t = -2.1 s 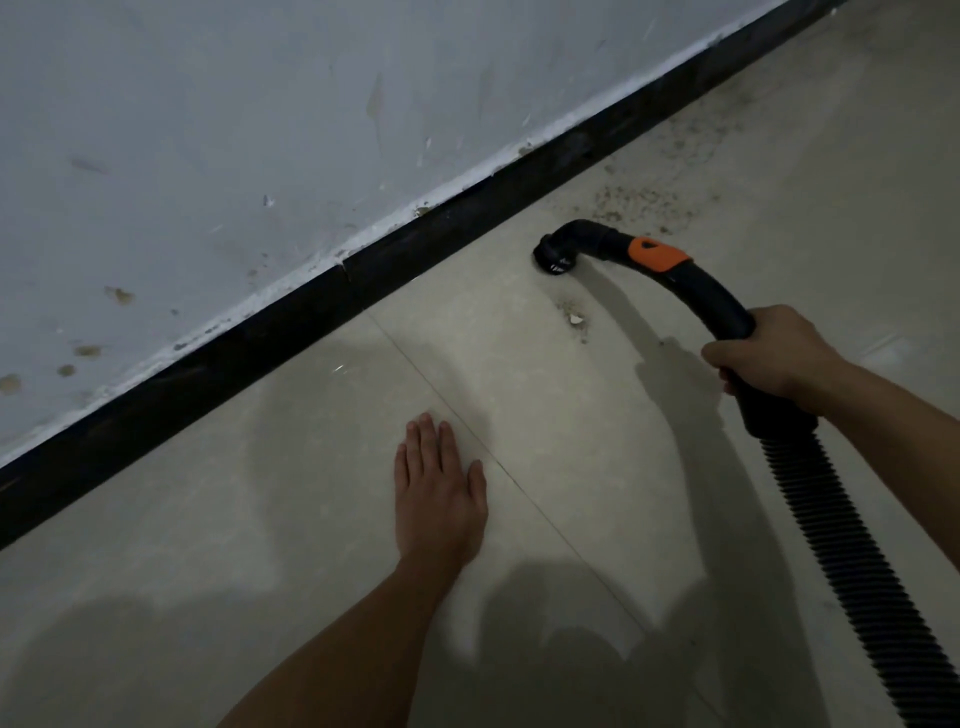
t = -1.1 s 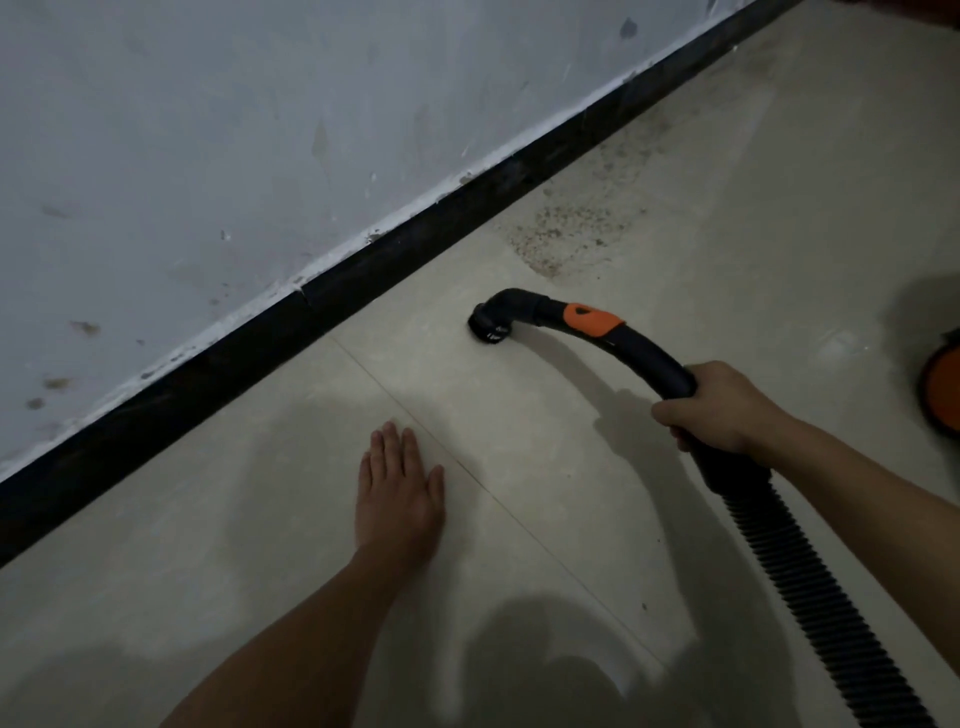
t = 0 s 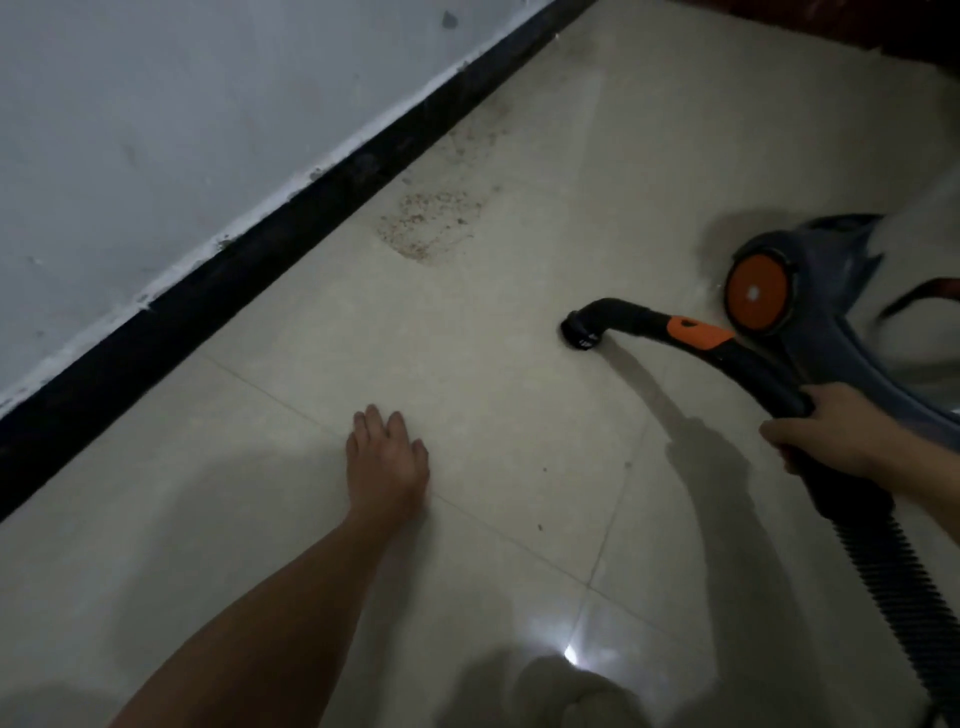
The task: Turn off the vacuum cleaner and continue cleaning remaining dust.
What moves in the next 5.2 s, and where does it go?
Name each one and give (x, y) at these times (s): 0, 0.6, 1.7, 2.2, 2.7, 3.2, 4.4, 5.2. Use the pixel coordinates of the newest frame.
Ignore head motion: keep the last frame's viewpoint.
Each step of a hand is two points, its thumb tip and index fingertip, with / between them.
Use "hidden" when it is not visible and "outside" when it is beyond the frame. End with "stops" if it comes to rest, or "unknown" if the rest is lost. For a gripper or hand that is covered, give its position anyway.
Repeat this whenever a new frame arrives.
black vacuum hose wand with orange slider: (702, 336) (605, 315) (432, 209) (478, 186) (480, 173) (474, 203) (431, 222) (574, 168)
left hand: (414, 445)/(392, 420) (367, 431)/(349, 409) (378, 335)/(348, 322) (376, 342)/(350, 334) (372, 341)/(350, 333) (377, 340)/(351, 329) (393, 374)/(366, 350) (432, 251)/(404, 242)
right hand: (767, 438)/(784, 439) (653, 406)/(664, 399) (478, 266)/(486, 262) (525, 240)/(528, 232) (527, 226)/(531, 217) (530, 257)/(532, 248) (484, 276)/(501, 263) (599, 226)/(607, 225)

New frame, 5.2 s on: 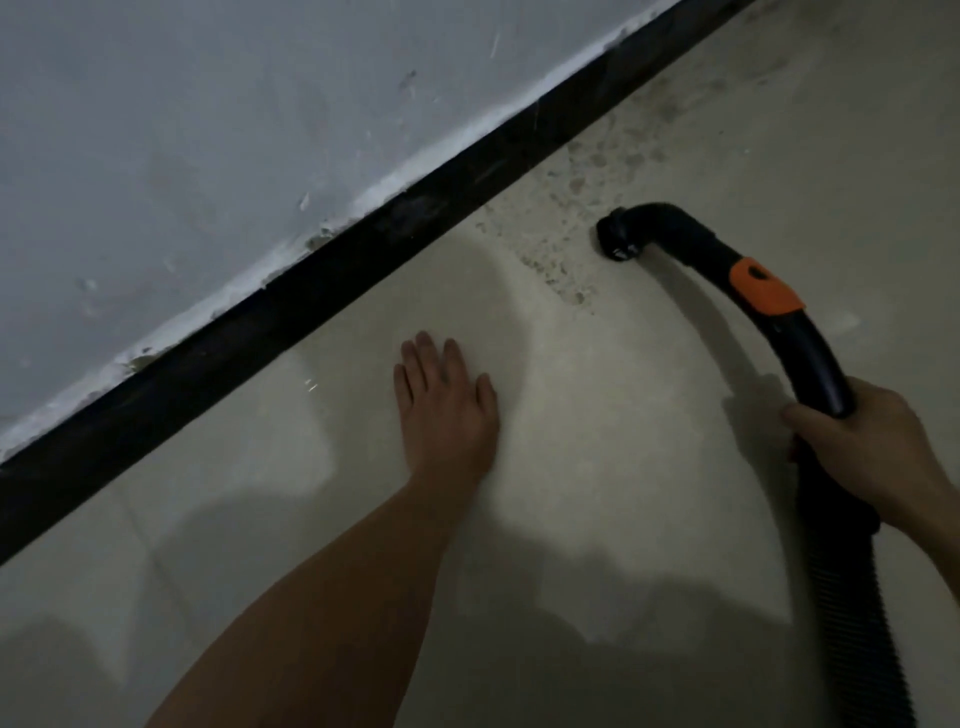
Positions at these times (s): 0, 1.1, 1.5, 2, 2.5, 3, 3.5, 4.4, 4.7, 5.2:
black vacuum hose wand with orange slider: (766, 290) (666, 249) (710, 264) (720, 342) (936, 369) (766, 155) (670, 159) (790, 172) (773, 206) (776, 205)
left hand: (479, 378)/(445, 343) (477, 383)/(445, 360) (474, 388)/(446, 347) (459, 403)/(440, 349) (486, 380)/(463, 335) (510, 357)/(482, 321) stops
right hand: (781, 412)/(798, 414) (738, 351)/(756, 332) (775, 386)/(796, 371) (807, 488)/(823, 469) (946, 526)/outside (768, 258)/(794, 259) (710, 263)/(727, 255) (816, 279)/(844, 272) (805, 322)/(828, 312) (787, 319)/(810, 313)

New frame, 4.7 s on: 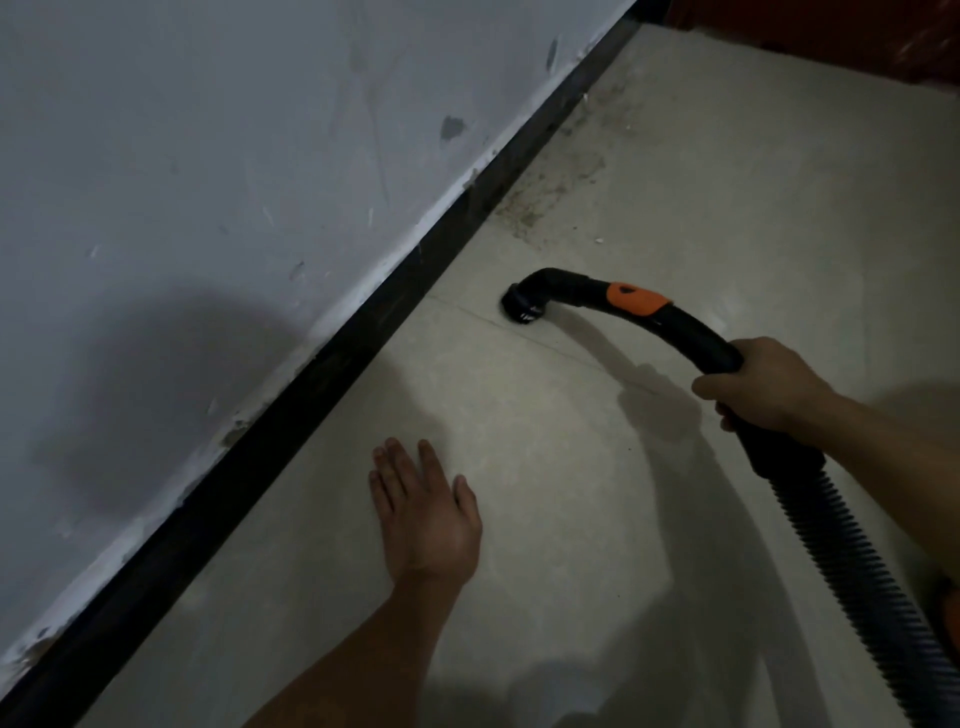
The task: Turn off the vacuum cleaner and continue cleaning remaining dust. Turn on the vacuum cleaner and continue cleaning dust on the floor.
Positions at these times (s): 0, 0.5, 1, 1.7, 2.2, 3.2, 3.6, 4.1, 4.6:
black vacuum hose wand with orange slider: (639, 302) (640, 299) (705, 376) (823, 640) (795, 576) hidden hidden hidden hidden
left hand: (454, 483)/(416, 454) (454, 484)/(417, 455) (453, 483)/(414, 457) (485, 585)/(458, 550) (459, 607)/(448, 557) unknown
right hand: (695, 391)/(708, 379) (681, 390)/(696, 380) (767, 483)/(779, 470) outside outside unknown

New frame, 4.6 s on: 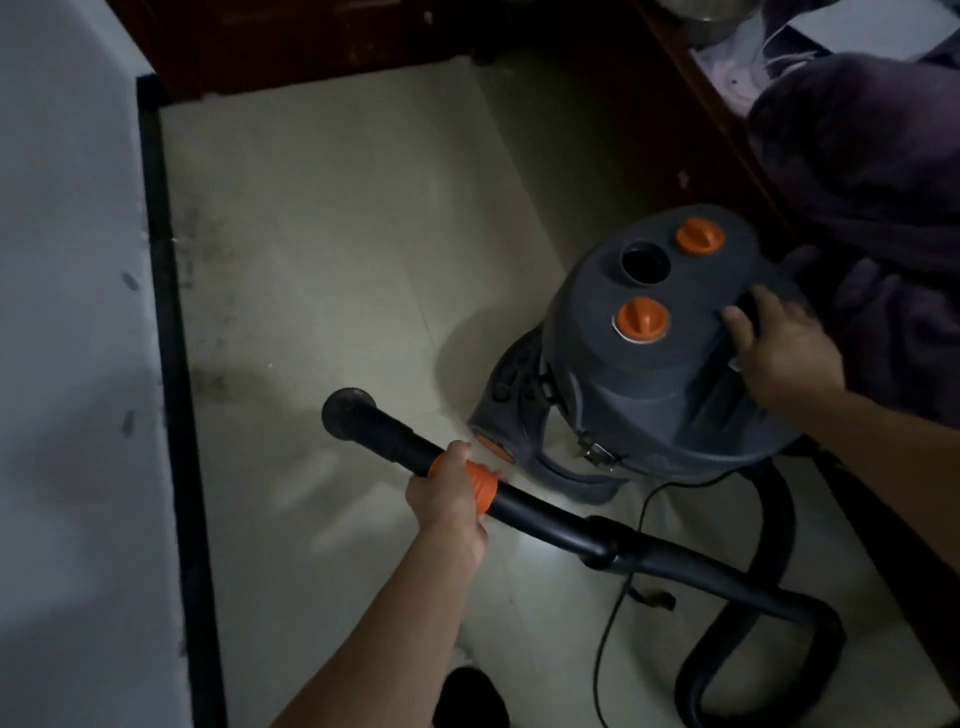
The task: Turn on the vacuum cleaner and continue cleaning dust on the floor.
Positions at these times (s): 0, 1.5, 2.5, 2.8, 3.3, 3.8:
black vacuum hose wand with orange slider: (474, 486) (345, 260) (368, 359) (397, 337) (418, 385) (394, 391)
grey and steel canister vacuum cleaner: (660, 360) (504, 144) (434, 253) stops
left hand: (476, 448)/(462, 453) (346, 240)/(336, 246) (275, 466)/(275, 482) (289, 465)/(269, 468) (280, 454)/(261, 454) (258, 471)/(241, 474)
right hand: (729, 312)/(756, 294) (480, 27)/outside (401, 385)/(404, 375) (425, 364)/(431, 362) (458, 398)/(451, 397) (421, 406)/(422, 399)

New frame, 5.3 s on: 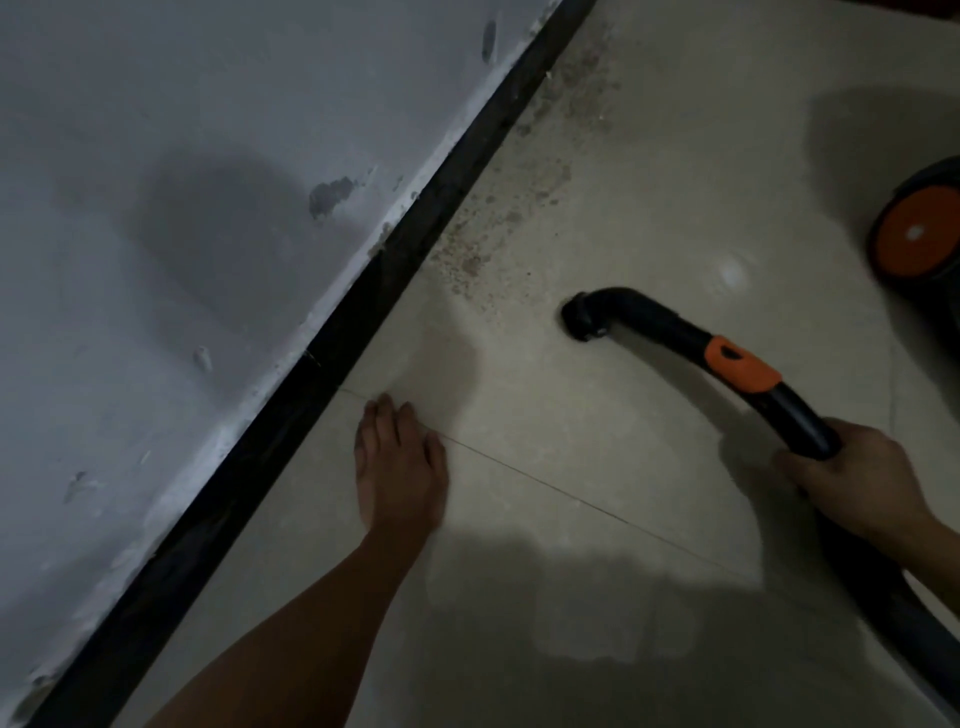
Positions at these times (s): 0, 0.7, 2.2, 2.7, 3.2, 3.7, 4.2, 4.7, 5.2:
black vacuum hose wand with orange slider: (742, 368) (630, 331) (574, 231) (592, 251) (560, 248) (613, 315) (542, 301) (670, 413) (827, 377)
left hand: (425, 436)/(400, 410) (427, 435)/(399, 408) (429, 431)/(403, 407) (428, 434)/(402, 412) (429, 431)/(402, 407) (423, 432)/(400, 406) (359, 510)/(348, 484) (338, 527)/(332, 496) (458, 374)/(447, 347)
right hand: (783, 464)/(792, 452) (669, 417)/(682, 404) (598, 329)/(609, 321) (621, 340)/(632, 327) (587, 330)/(599, 316) (658, 401)/(664, 381) (578, 386)/(595, 369) (722, 506)/(727, 473) (829, 474)/(851, 472)

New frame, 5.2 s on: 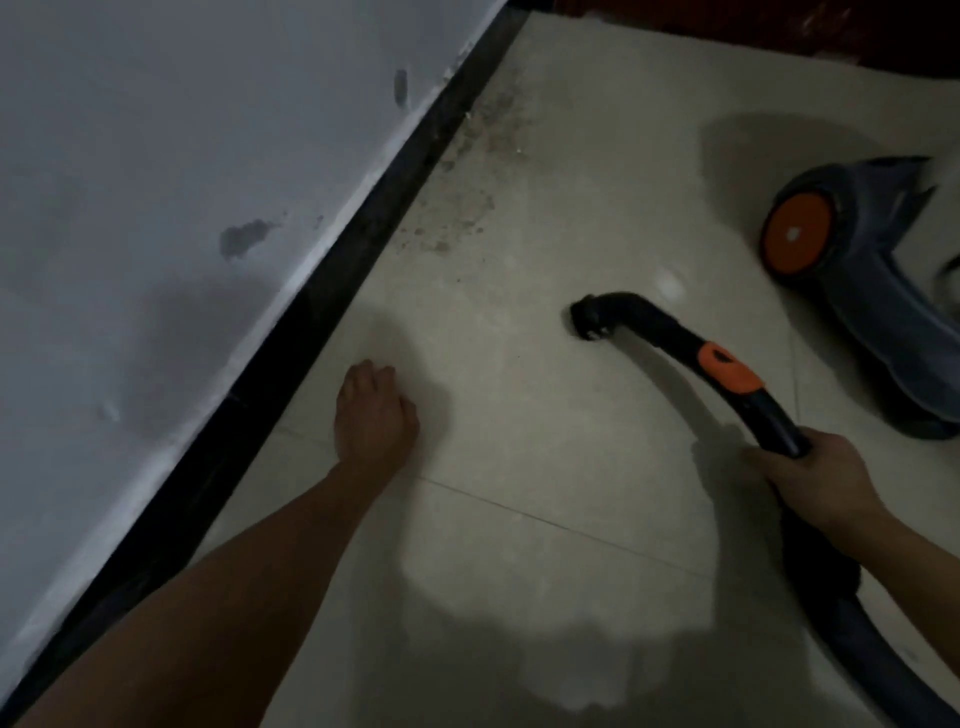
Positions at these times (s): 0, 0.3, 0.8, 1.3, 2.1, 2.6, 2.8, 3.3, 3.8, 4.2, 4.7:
black vacuum hose wand with orange slider: (730, 369) (650, 368) (610, 332) (601, 241) (496, 240) (619, 307) (685, 280) (711, 244) (644, 229) (585, 234) (580, 201)
left hand: (395, 401)/(383, 376) (398, 358)/(379, 341) (401, 356)/(379, 336) (403, 351)/(378, 335) (402, 353)/(381, 342) (413, 358)/(381, 333) (420, 363)/(398, 338) (462, 285)/(427, 272) (450, 286)/(423, 270) (443, 291)/(421, 270) (442, 290)/(421, 270)
right hand: (743, 459)/(761, 455) (685, 437)/(701, 434) (640, 398)/(652, 393) (619, 307)/(634, 300) (526, 304)/(538, 297) (669, 360)/(684, 350) (725, 349)/(739, 345) (730, 308)/(741, 302) (664, 287)/(676, 281) (611, 288)/(622, 267) (597, 256)/(608, 245)

